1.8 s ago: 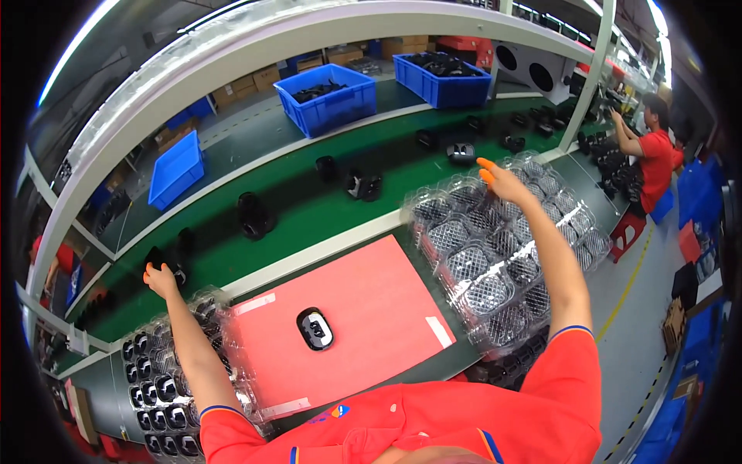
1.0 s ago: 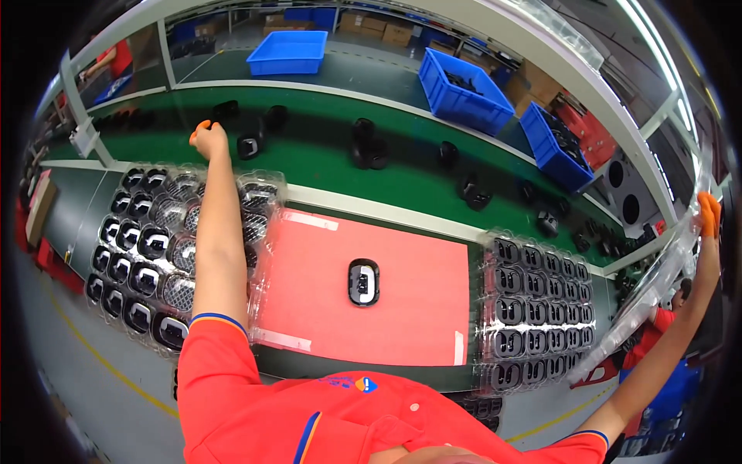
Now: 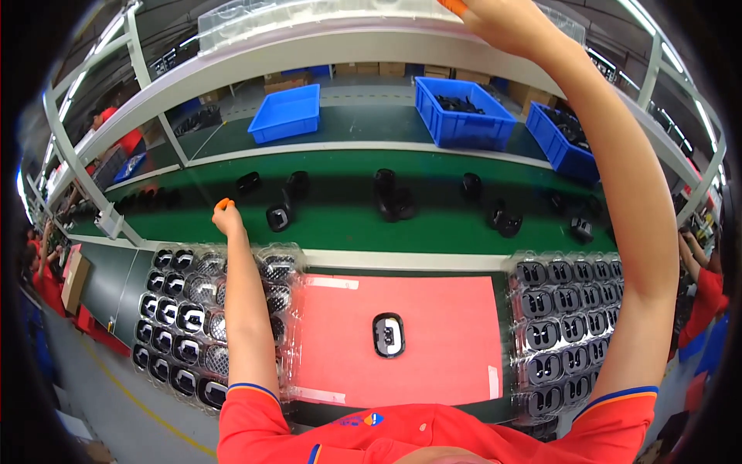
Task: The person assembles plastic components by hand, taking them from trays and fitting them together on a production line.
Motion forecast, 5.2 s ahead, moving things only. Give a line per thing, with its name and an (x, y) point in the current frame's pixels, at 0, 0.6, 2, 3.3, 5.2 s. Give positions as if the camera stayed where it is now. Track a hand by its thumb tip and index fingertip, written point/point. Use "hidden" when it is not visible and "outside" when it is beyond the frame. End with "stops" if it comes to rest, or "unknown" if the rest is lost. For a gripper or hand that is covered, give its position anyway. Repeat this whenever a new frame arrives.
glossy black oval shell: (248, 182) (248, 182) (276, 183) (388, 279) (398, 292)
left hand: (231, 203)/(228, 201) (238, 198)/(236, 196) (276, 198)/(263, 180) (380, 296)/(395, 259) (388, 286)/(399, 273)
right hand: outside (483, 128)/(457, 103) (540, 277)/(533, 251) (535, 270)/(531, 247) unknown

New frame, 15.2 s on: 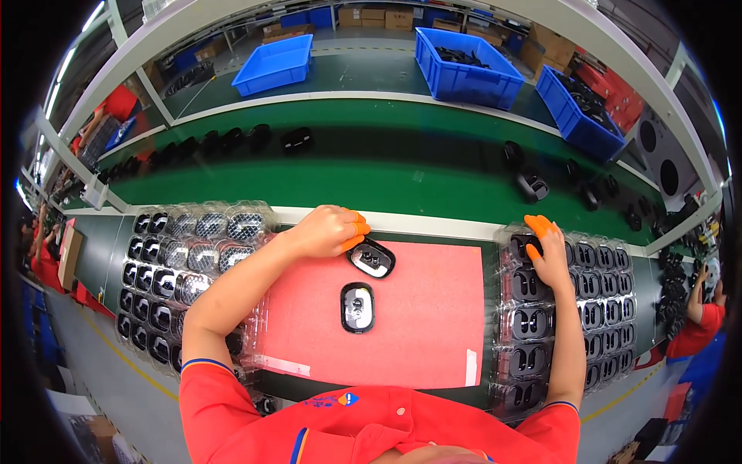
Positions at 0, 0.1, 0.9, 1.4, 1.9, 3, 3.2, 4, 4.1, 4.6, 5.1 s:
glossy black oval shell: (297, 140) (297, 140) (297, 140) (297, 140) (297, 140) (297, 140) (355, 139) (381, 159) (392, 162) (412, 181) (400, 172)
dark grey earbud case insert: (525, 248) (525, 248) (525, 248) (525, 248) (525, 248) (525, 248) (525, 248) (457, 181) (448, 179) (438, 183) (435, 178)
left hand: (359, 240)/(365, 231) (360, 241)/(366, 231) (359, 240)/(365, 231) (359, 240)/(366, 231) (359, 240)/(365, 230) (352, 225)/(363, 208) (352, 170)/(356, 140) (385, 152)/(388, 148) (384, 152)/(399, 152) (433, 198)/(418, 170) (407, 175)/(405, 159)

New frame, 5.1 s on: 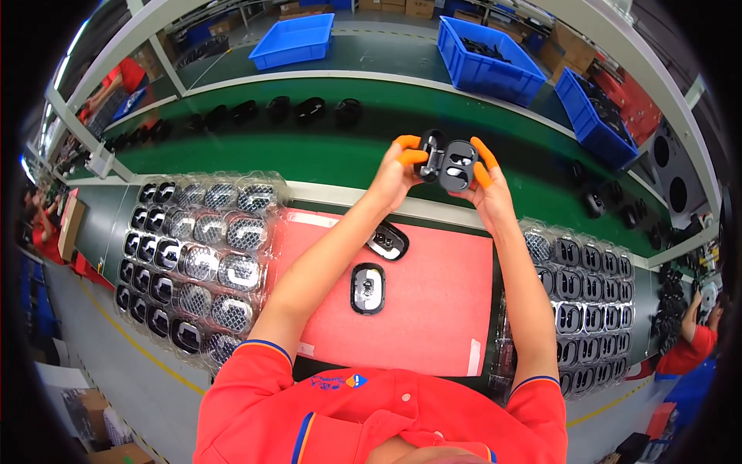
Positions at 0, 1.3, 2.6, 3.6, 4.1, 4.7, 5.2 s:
glossy black oval shell: (430, 155) (483, 169) stops
dark grey earbud case insert: (458, 166) (500, 171) stops
glossy black oval shell: (308, 110) (336, 98) (443, 164) (352, 138) stops
dark grey earbud case insert: (540, 284) (554, 227) (464, 178) (372, 141) stops
glossy black oval shell: (243, 111) (243, 111) (243, 111) (243, 111) (317, 95) (358, 149) (419, 196)
dark grey earbud case insert: (534, 318) (534, 318) (534, 318) (534, 318) (550, 297) (456, 188) (465, 181)
left hand: (426, 160)/(424, 144) (344, 106)/(332, 100) (436, 178)/(435, 137) (295, 112)/(284, 105) (309, 109)/(296, 89) (383, 130)/(406, 136) (451, 181)/(437, 161)
right hand: (472, 163)/(470, 142) (549, 233)/(548, 207) (475, 179)/(471, 160) (535, 329)/(534, 292) (549, 308)/(549, 291) (482, 184)/(459, 174) (478, 187)/(474, 166)

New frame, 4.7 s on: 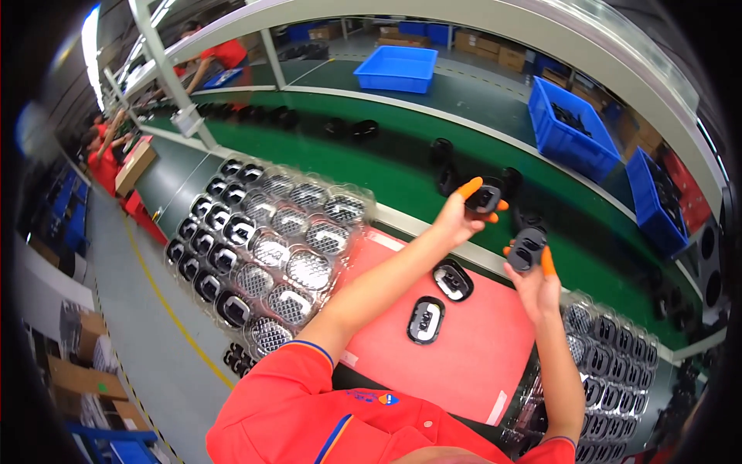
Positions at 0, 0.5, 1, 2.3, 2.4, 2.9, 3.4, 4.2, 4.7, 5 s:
glossy black oval shell: (482, 198) (510, 248) (516, 244) (394, 109) (367, 124) hidden hidden (391, 164) stops
dark grey earbud case insert: (527, 249) (537, 245) (542, 246) (405, 116) hidden hidden hidden (405, 170) stops
glossy black oval shell: (364, 129) (364, 129) (364, 129) (364, 129) (364, 129) (364, 129) (418, 123) (516, 230) (533, 247) (531, 248)
dark grey earbud case insert: (547, 416) (547, 416) (547, 416) (547, 416) (547, 416) (547, 416) (559, 392) (538, 257) stops
left hand: (476, 180)/(494, 191) (524, 242)/(515, 220) (532, 266)/(526, 223) (412, 106)/(413, 111) (373, 116)/(369, 120) (377, 134)/(368, 116) (406, 133)/(401, 105) (509, 216)/(518, 217) (530, 274)/(531, 232) (530, 272)/(534, 229)
right hand: (550, 251)/(531, 237) (546, 253)/(546, 232) (535, 258)/(543, 236) (613, 274)/(608, 255) (619, 301)/(615, 284) (566, 403)/(577, 361) (556, 412)/(560, 385) (560, 261)/(556, 239) (541, 265)/(553, 239) (543, 266)/(555, 239)

